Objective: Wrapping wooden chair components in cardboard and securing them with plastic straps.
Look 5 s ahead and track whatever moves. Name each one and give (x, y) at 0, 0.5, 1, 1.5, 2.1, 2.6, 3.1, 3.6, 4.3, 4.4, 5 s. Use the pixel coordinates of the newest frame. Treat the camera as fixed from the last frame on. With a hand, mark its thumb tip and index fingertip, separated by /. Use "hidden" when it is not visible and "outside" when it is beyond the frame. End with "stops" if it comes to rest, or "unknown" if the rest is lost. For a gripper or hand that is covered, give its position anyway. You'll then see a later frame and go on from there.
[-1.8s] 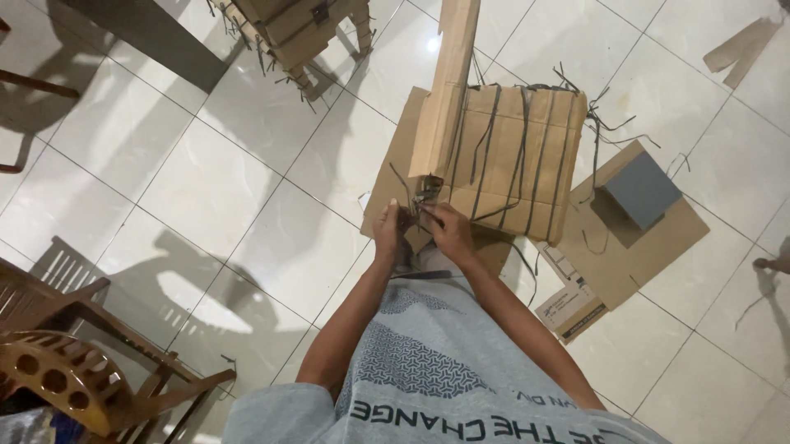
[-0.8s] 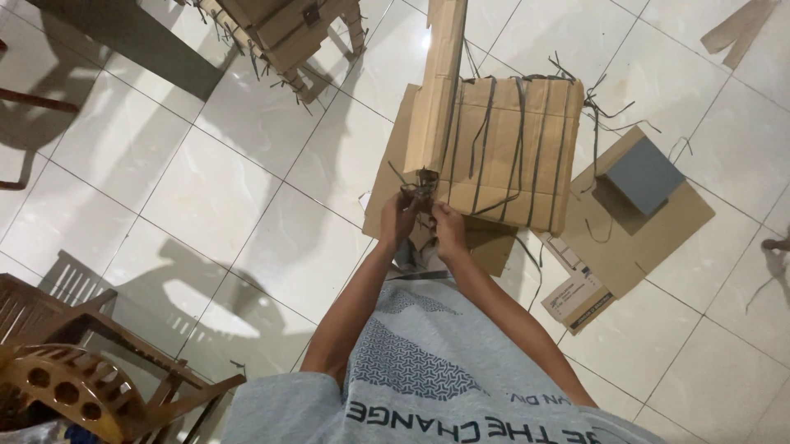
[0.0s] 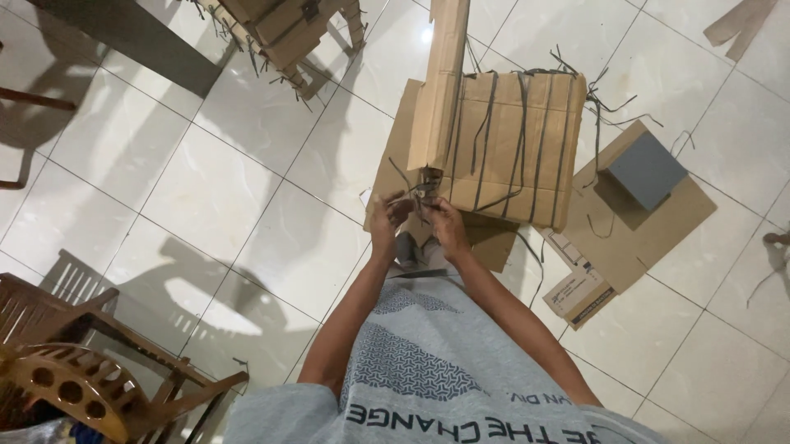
dark grey plastic strap: (420, 195) (422, 199) (425, 199) (427, 206) (428, 208) (425, 196) (401, 187) stops
left hand: (387, 198)/(405, 195) (420, 204)/(420, 201) (411, 192)/(414, 196) (414, 199)/(416, 202) (428, 215)/(422, 200) (429, 210)/(427, 210) (446, 202)/(425, 193) (416, 233)/(416, 226) (385, 310)/(384, 301) (389, 296)/(386, 292) (404, 217)/(402, 215)
right hand: (425, 207)/(422, 205) (428, 211)/(424, 205) (440, 211)/(442, 209) (437, 209)/(437, 214) (438, 232)/(447, 222) (443, 252)/(448, 245) (453, 268)/(455, 263) (469, 294)/(467, 292) (469, 321)/(469, 319) (469, 305)/(467, 303) (448, 176)/(454, 162)

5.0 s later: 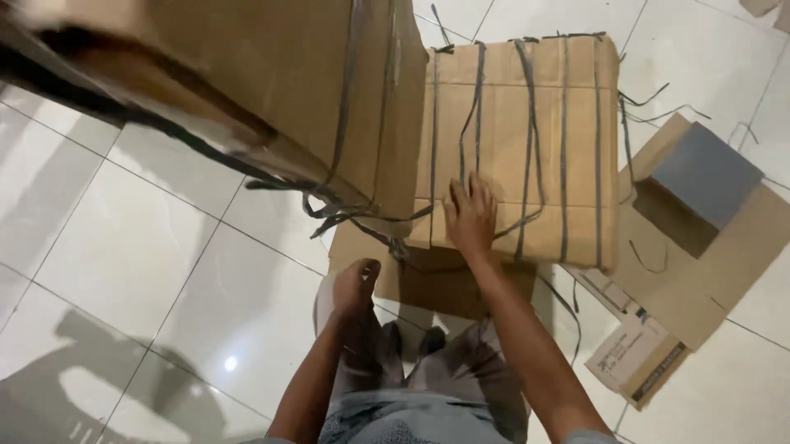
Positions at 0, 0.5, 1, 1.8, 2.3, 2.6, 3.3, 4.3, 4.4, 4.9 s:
dark grey plastic strap: (469, 121) (457, 154) (438, 228) (446, 278) (560, 300) (587, 298) (485, 192) (407, 167) (406, 162) (413, 96)
left hand: (378, 267)/(377, 265) (385, 253)/(385, 249) (410, 286)/(416, 278) (359, 249)/(364, 232) (427, 228)/(392, 200) (422, 225)/(399, 200) (335, 142)/(352, 136) (331, 117)/(344, 120) (337, 114)/(349, 116) (339, 149)/(351, 147)
right hand: (444, 202)/(453, 181) (456, 214)/(456, 203) (418, 309)/(414, 301) (506, 322)/(507, 328) (712, 385)/(680, 383) (734, 415)/(717, 386) (541, 81)/(545, 53) (404, 74)/(396, 47) (407, 72)/(401, 64) (416, 128)/(414, 117)

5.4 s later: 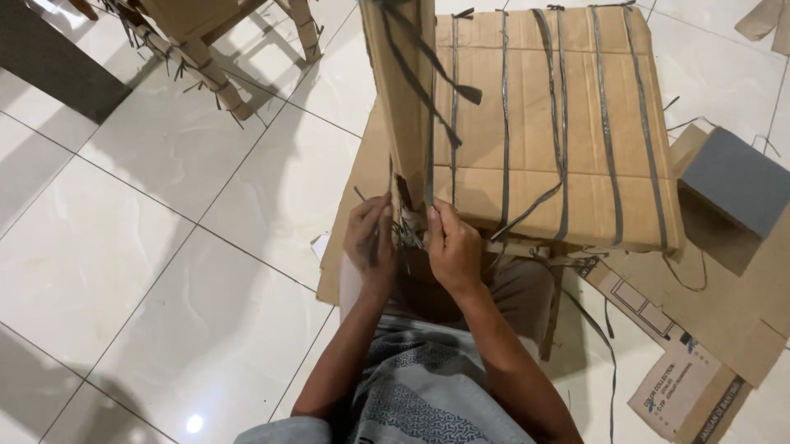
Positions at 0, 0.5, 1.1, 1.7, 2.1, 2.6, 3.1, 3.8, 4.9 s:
dark grey plastic strap: (428, 191) (425, 232) (414, 246) (417, 238) (415, 244) (411, 246) (416, 239) (417, 244) (421, 249)
left hand: (386, 209)/(386, 196) (416, 246)/(416, 233) (409, 254)/(409, 236) (416, 260)/(407, 247) (414, 260)/(414, 256) (399, 238)/(406, 243) (404, 231)/(414, 241) (412, 250)/(407, 232) (414, 249)/(423, 265)
right hand: (434, 211)/(433, 198) (425, 259)/(425, 250) (424, 274)/(421, 263) (413, 229)/(420, 226) (427, 240)/(425, 231) (416, 249)/(421, 242) (425, 238)/(428, 239) (429, 251)/(426, 242) (437, 241)/(430, 236)

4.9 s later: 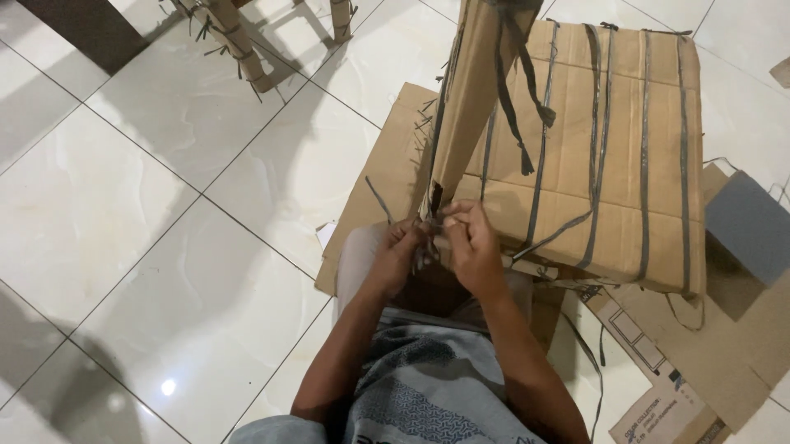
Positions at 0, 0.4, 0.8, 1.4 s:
dark grey plastic strap: (431, 226) (444, 202) (438, 203) (442, 210)
left hand: (423, 226)/(430, 243) (405, 204)/(407, 216) (387, 205)/(413, 207) (401, 195)/(420, 203)
right hand: (449, 218)/(443, 213) (492, 182)/(491, 179) (498, 195)/(485, 188) (489, 190)/(471, 200)

